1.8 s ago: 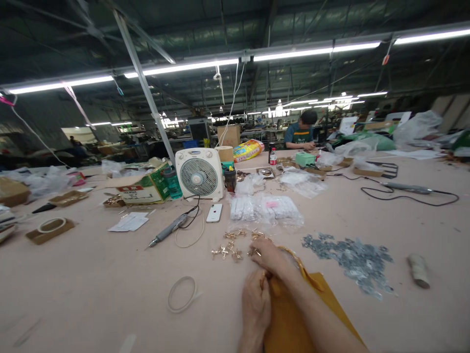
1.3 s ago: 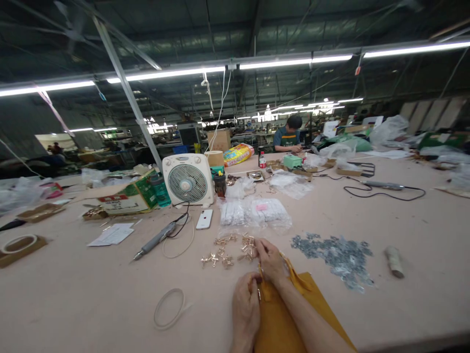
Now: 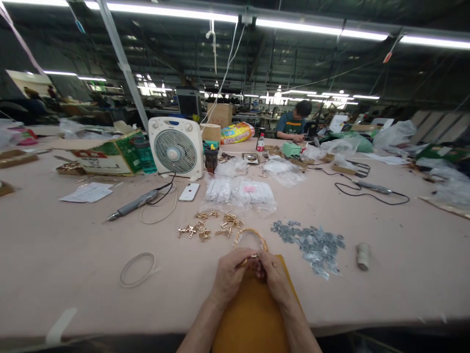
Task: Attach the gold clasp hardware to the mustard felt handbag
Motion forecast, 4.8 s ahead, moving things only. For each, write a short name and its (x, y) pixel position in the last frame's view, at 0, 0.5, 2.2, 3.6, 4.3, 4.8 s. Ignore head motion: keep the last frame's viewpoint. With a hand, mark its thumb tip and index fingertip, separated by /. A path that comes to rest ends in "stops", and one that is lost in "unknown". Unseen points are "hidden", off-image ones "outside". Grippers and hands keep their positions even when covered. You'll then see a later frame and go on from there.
mustard felt handbag: (256, 304) (256, 304) (265, 308) (271, 299) stops
gold clasp piece: (254, 256) (254, 257) (303, 254) (303, 263) (301, 265) (298, 269)
left hand: (252, 260)/(258, 255) (250, 259)/(257, 253) (243, 254)/(246, 249) (301, 268)/(301, 266) (299, 269)/(298, 268) (293, 253)/(290, 247)
right hand: (262, 253)/(257, 272) (260, 253)/(258, 269) (305, 260)/(303, 256) (309, 266)/(304, 262) (305, 267)/(301, 267) (301, 272)/(299, 272)

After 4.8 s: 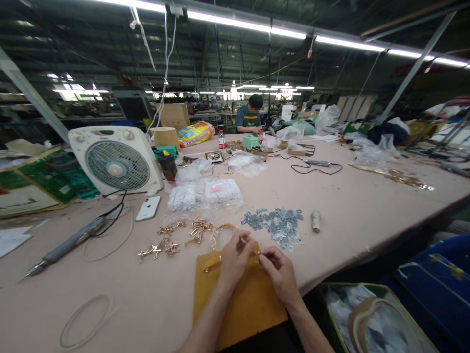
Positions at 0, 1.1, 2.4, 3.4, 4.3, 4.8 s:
thin roll of tape: (86, 320) (86, 320) (86, 320) (86, 320) (86, 320) (77, 334)
left hand: (253, 242)/(251, 236) (245, 246)/(238, 246) (251, 266)/(235, 245) (247, 263)/(235, 255) (244, 272)/(231, 253) (91, 332)/(90, 306)
right hand: (261, 256)/(261, 257) (254, 251)/(254, 252) (251, 252)/(252, 254) (246, 260)/(256, 238) (246, 259)/(257, 239) unknown

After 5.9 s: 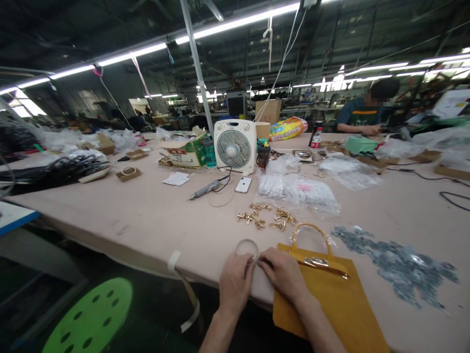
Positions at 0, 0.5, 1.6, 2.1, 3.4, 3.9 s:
thin roll of tape: (247, 251) (242, 251) hidden (209, 234) stops
gold clasp piece: hidden hidden (265, 219) hidden (291, 230) (292, 233)
left hand: (253, 264)/(255, 257) (256, 258)/(264, 256) (223, 235)/(232, 224) (265, 219)/(268, 219) (290, 232)/(291, 228) (291, 233)/(294, 230)
right hand: (261, 262)/(260, 262) (264, 259)/(261, 261) (297, 236)/(294, 238) (296, 234)/(294, 237) (294, 235)/(290, 237) (298, 236)/(295, 230)

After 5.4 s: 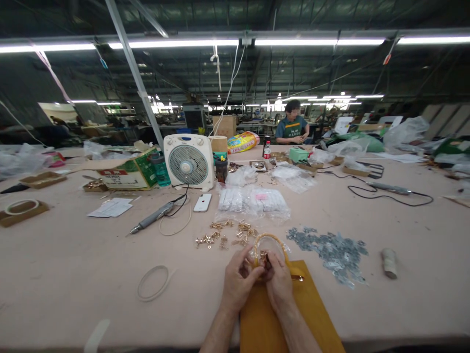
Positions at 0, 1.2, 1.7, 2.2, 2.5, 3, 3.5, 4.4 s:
gold clasp piece: (258, 258) (251, 255) (254, 252) (253, 254) (253, 255) (254, 258) (257, 260) (309, 287)
left hand: (261, 269)/(252, 246) (250, 259)/(251, 246) (252, 257)/(253, 249) (249, 257)/(251, 251) (249, 257)/(251, 249) (252, 260)/(257, 253) (252, 258)/(255, 249) (278, 281)/(281, 274)
right hand: (269, 252)/(263, 252) (257, 256)/(254, 254) (259, 256)/(257, 257) (257, 259)/(254, 261) (260, 257)/(256, 255) (262, 256)/(256, 256) (270, 255)/(257, 256) (307, 292)/(302, 282)

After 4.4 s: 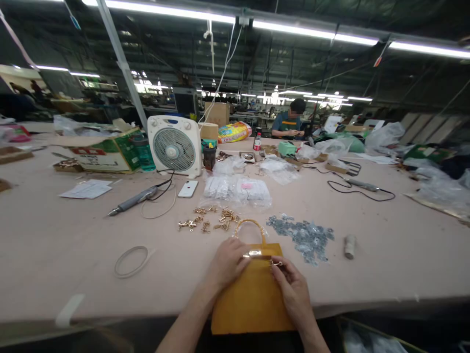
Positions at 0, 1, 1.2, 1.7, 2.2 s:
gold clasp piece: (276, 263) (257, 242) (257, 241) stops
left hand: (251, 259)/(254, 252) (227, 236)/(229, 233) (222, 236)/(225, 230) (230, 242)/(235, 239) (235, 250)/(240, 245)
right hand: (274, 266)/(272, 259) (260, 251)/(258, 246) (258, 253)/(255, 248) (257, 255)/(253, 250) (258, 255)/(253, 251)

